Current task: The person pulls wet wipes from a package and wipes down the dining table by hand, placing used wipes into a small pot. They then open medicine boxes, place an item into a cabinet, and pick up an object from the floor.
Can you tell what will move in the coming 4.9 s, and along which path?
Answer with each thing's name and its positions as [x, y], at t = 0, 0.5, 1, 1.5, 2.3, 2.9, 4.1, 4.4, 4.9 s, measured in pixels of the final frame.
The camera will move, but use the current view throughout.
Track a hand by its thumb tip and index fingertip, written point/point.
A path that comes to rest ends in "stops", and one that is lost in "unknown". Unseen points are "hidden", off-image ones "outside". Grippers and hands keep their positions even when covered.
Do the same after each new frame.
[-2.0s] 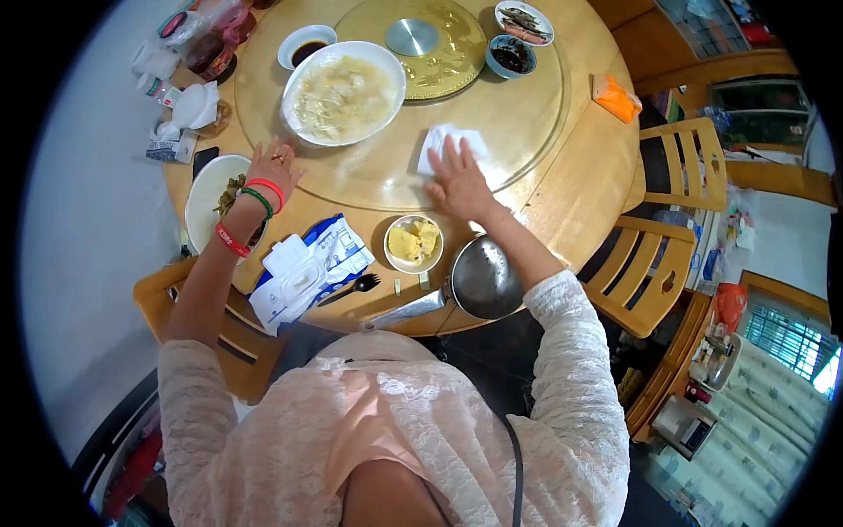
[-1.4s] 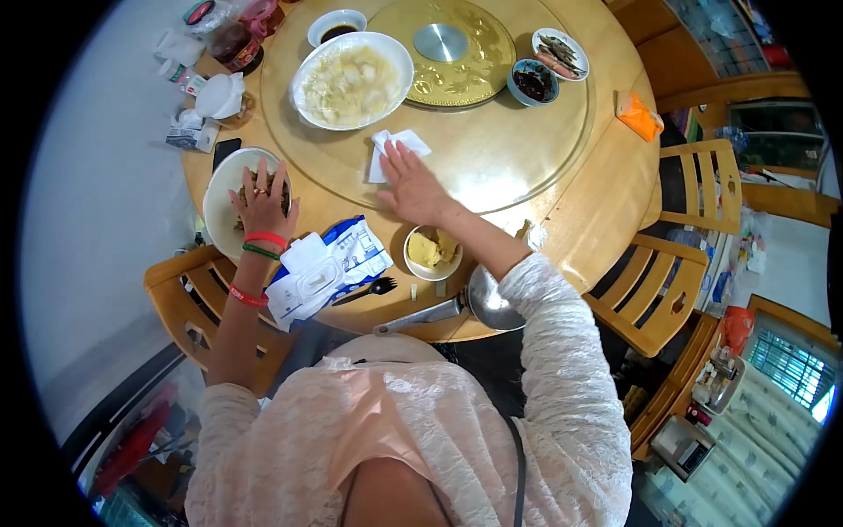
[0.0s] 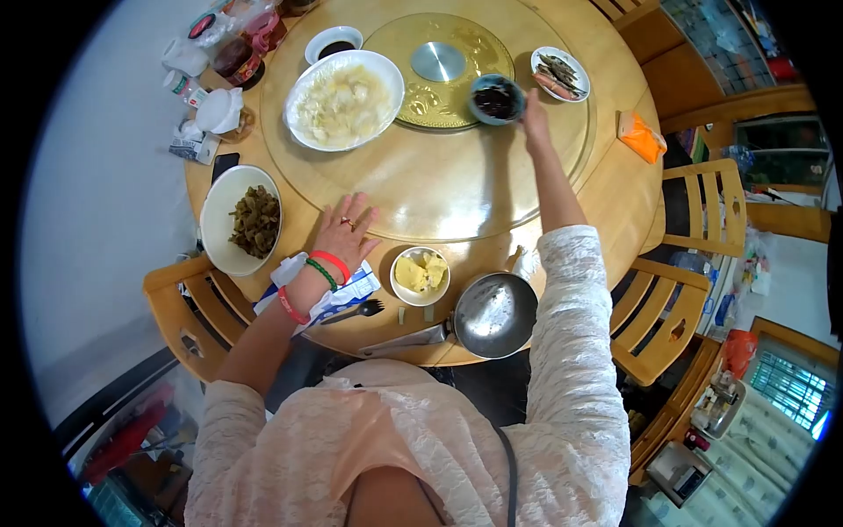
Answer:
white wet wipe: [491, 171] [446, 165] [437, 152] [356, 202] [349, 178] [473, 138] [540, 179] [571, 137] [443, 74]
blue bowl of dark food: [497, 100] [403, 97] stops
white dish of fish and sausage: [560, 74] [560, 74] [560, 74] [560, 74] [560, 74] [560, 74] [547, 124] [522, 143] [387, 106]
right hand: [532, 89]/[513, 104] [426, 201]/[428, 169] [413, 184]/[430, 144] [361, 240]/[350, 208] [355, 209]/[340, 187] [445, 164]/[461, 133] [517, 204]/[527, 175] [550, 152]/[560, 132] [432, 92]/[431, 71]

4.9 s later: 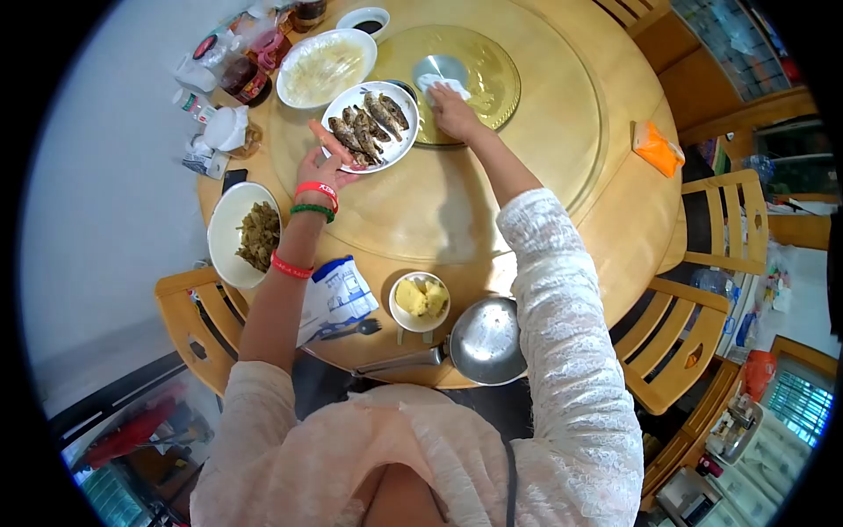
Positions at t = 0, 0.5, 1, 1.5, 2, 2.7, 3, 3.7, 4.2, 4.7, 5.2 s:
white wet wipe: [443, 88] [414, 140] [548, 110] [535, 83] [463, 198] [484, 193] [401, 226] [480, 204] [511, 51] [587, 143] [589, 259]
white dish of fish and sausage: [369, 126] [357, 135] stops
left hand: [341, 156]/[325, 147] [328, 160]/[323, 154] [322, 159]/[322, 152] [318, 165]/[324, 150] [318, 167]/[322, 152] [326, 249]/[328, 227] [333, 257]/[337, 237] [341, 286]/[342, 262] [347, 326]/[344, 304] [350, 392]/[345, 375] [421, 457]/[417, 449]
right hand: [431, 108]/[430, 85] [392, 175]/[388, 147] [521, 116]/[535, 106] [511, 94]/[522, 77] [461, 237]/[456, 201] [473, 226]/[471, 194] [405, 261]/[391, 237] [484, 248]/[473, 215] [481, 60]/[497, 42] [567, 155]/[575, 136] [608, 257]/[596, 245]

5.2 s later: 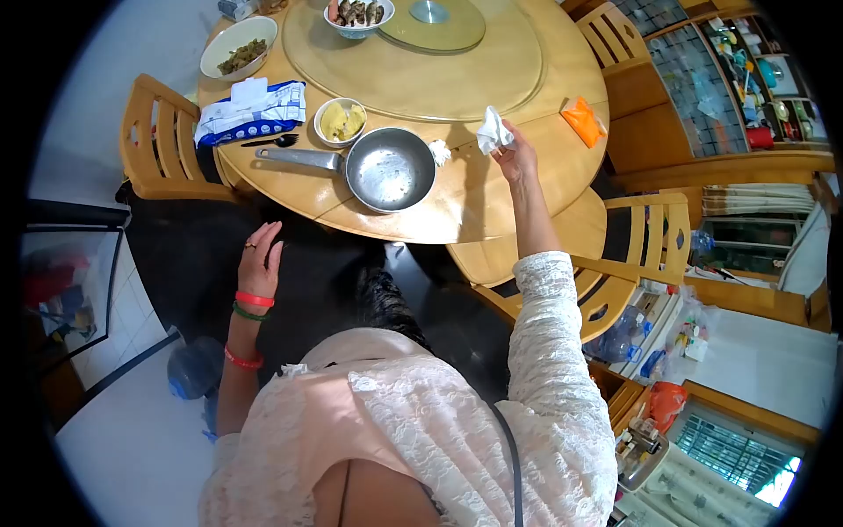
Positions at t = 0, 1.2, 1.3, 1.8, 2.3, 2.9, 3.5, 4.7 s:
white wet wipe: [494, 132] [476, 20] [428, 41] [452, 6] outside [527, 32] [542, 81] [477, 142]
left hand: [277, 244]/[279, 224] [358, 95]/[357, 78] [371, 77]/[368, 60] [391, 92]/[382, 75] [387, 99]/[381, 78] [386, 96]/[378, 77] [433, 90]/[432, 65] [314, 171]/[321, 158]
right hand: [511, 132]/[503, 123] [460, 29]/[464, 22] [425, 64]/[423, 49] [437, 20]/[441, 7] outside [508, 42]/[513, 31] [533, 96]/[538, 85] [478, 152]/[473, 143]

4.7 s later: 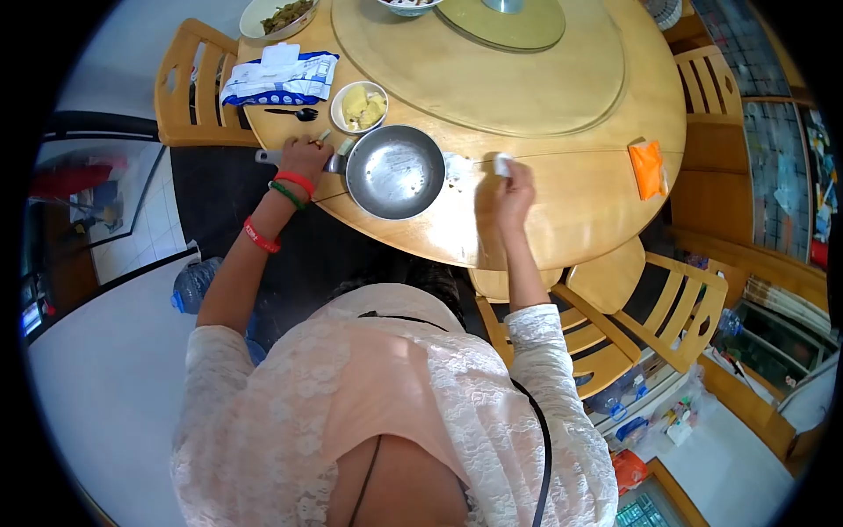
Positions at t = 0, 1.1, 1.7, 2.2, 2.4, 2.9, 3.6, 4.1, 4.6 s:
white wet wipe: [503, 166] [314, 139] [430, 170] [465, 182] [415, 223] [460, 156] [517, 232] [411, 283] [400, 278]
small steel pot with handle: [395, 173] [290, 243] [319, 257] [373, 248] [381, 241] [378, 251] [388, 251] [412, 266] [414, 269]
crumpled used tissue: [456, 167] [456, 167] [456, 167] [449, 201] [401, 241] [393, 256] [395, 254] [412, 258] [429, 261]
small pale wrapper: [324, 134] [324, 134] [324, 134] [324, 134] [324, 134] [324, 134] [374, 272] hidden hidden
small pale wrapper: [345, 146] [345, 146] [345, 146] [345, 146] [345, 146] [345, 146] [379, 267] hidden hidden
left hand: [317, 159]/[327, 146] [258, 307]/[249, 295] [272, 304]/[267, 293] [324, 289]/[320, 274] [334, 289]/[328, 273] [333, 302]/[325, 286] [346, 300]/[339, 285] [371, 313]/[364, 295] [372, 315]/[365, 300]
right hand: [502, 178]/[498, 166] [322, 166]/[311, 152] [443, 177]/[429, 170] [468, 201]/[464, 180] [423, 244]/[418, 223] [467, 172]/[458, 153] [524, 245]/[522, 228] [419, 294]/[414, 278] [408, 286]/[401, 274]

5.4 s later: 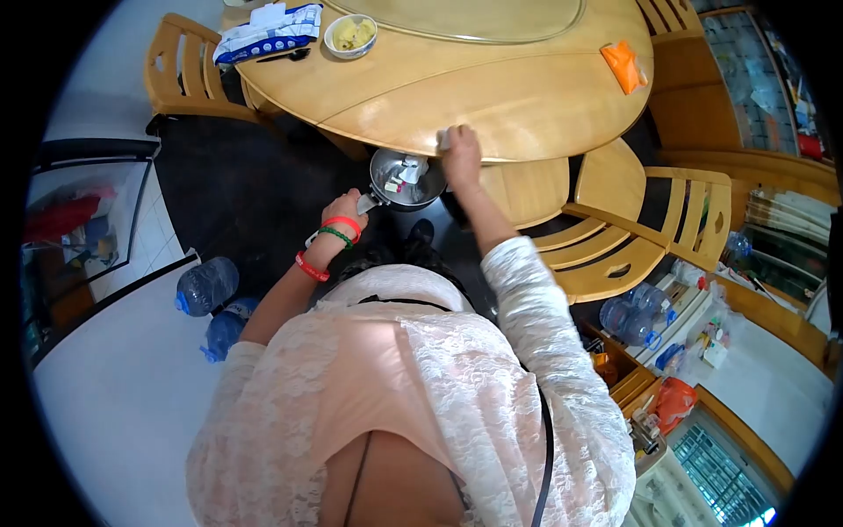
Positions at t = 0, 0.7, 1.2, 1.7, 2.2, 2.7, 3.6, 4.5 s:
white wet wipe: [445, 138] [396, 85] [369, 163] [626, 255] [712, 265] [739, 239] [744, 228] [713, 112]
small steel pot with handle: [407, 177] [344, 163] [346, 178] [521, 208] [678, 230] [712, 227] [720, 226] [698, 141]
crumpled used tissue: [408, 170] [352, 158] [362, 180] [539, 198] [687, 228] [713, 220] [720, 217] [694, 133]
small pale wrapper: [393, 188] [328, 178] [342, 192] [530, 238] [666, 238] [716, 239] [728, 241] [708, 152]
small pale wrapper: [396, 182] [327, 169] [436, 199] [553, 241] [680, 242] [727, 239] [738, 242] [716, 149]
left hand: [363, 215]/[355, 199] [312, 216]/[302, 204] [312, 236]/[305, 223] [469, 275]/[467, 265] [650, 266]/[653, 257] [701, 258]/[700, 247] [714, 262]/[711, 260] [706, 178]/[702, 177]
right hand: [450, 143]/[451, 138] [401, 86]/[399, 83] [367, 166]/[368, 153] [625, 254]/[633, 243] [713, 265]/[716, 258] [740, 237]/[740, 231] [745, 228]/[744, 222] [713, 111]/[710, 106]

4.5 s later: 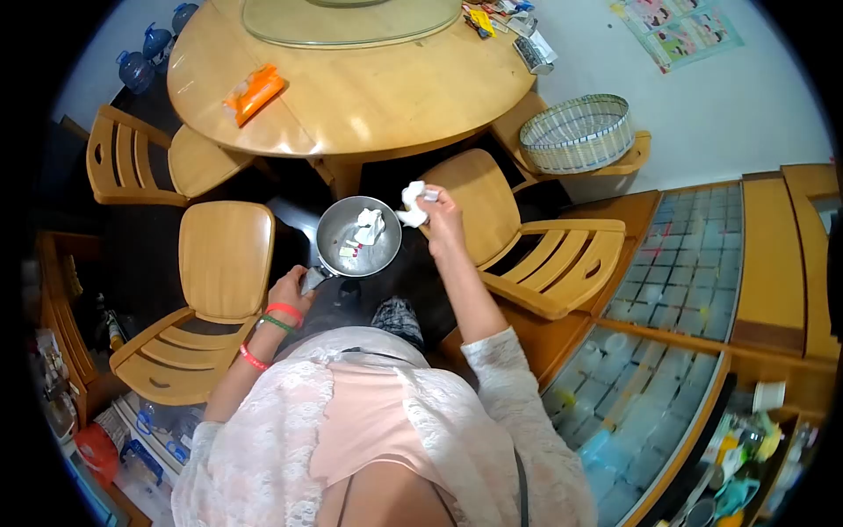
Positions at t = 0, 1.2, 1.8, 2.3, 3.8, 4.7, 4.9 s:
white wet wipe: [416, 203] [505, 45] [476, 67] [406, 136] [384, 103] [305, 93] [319, 136]
small steel pot with handle: [358, 236] [415, 180] [409, 174] [395, 174] [367, 181] [353, 186] [352, 186]
crumpled used tissue: [369, 227] [421, 173] [410, 168] hidden [370, 172] [356, 177] [354, 176]
small pale wrapper: [346, 252] hidden hidden hidden [362, 195] [350, 202] [347, 202]
small pale wrapper: [352, 244] hidden hidden hidden [363, 189] [350, 195] [347, 195]
left hand: [314, 292]/[305, 276] [397, 211]/[386, 201] [390, 207]/[378, 199] [386, 210]/[373, 201] [357, 232]/[343, 225] [345, 238]/[330, 232] [341, 237]/[327, 230]
right hand: [417, 198]/[419, 187] [508, 46]/[504, 41] [482, 68]/[477, 65] [417, 140]/[408, 134] [389, 96]/[381, 96] [312, 92]/[306, 94] [326, 135]/[321, 135]

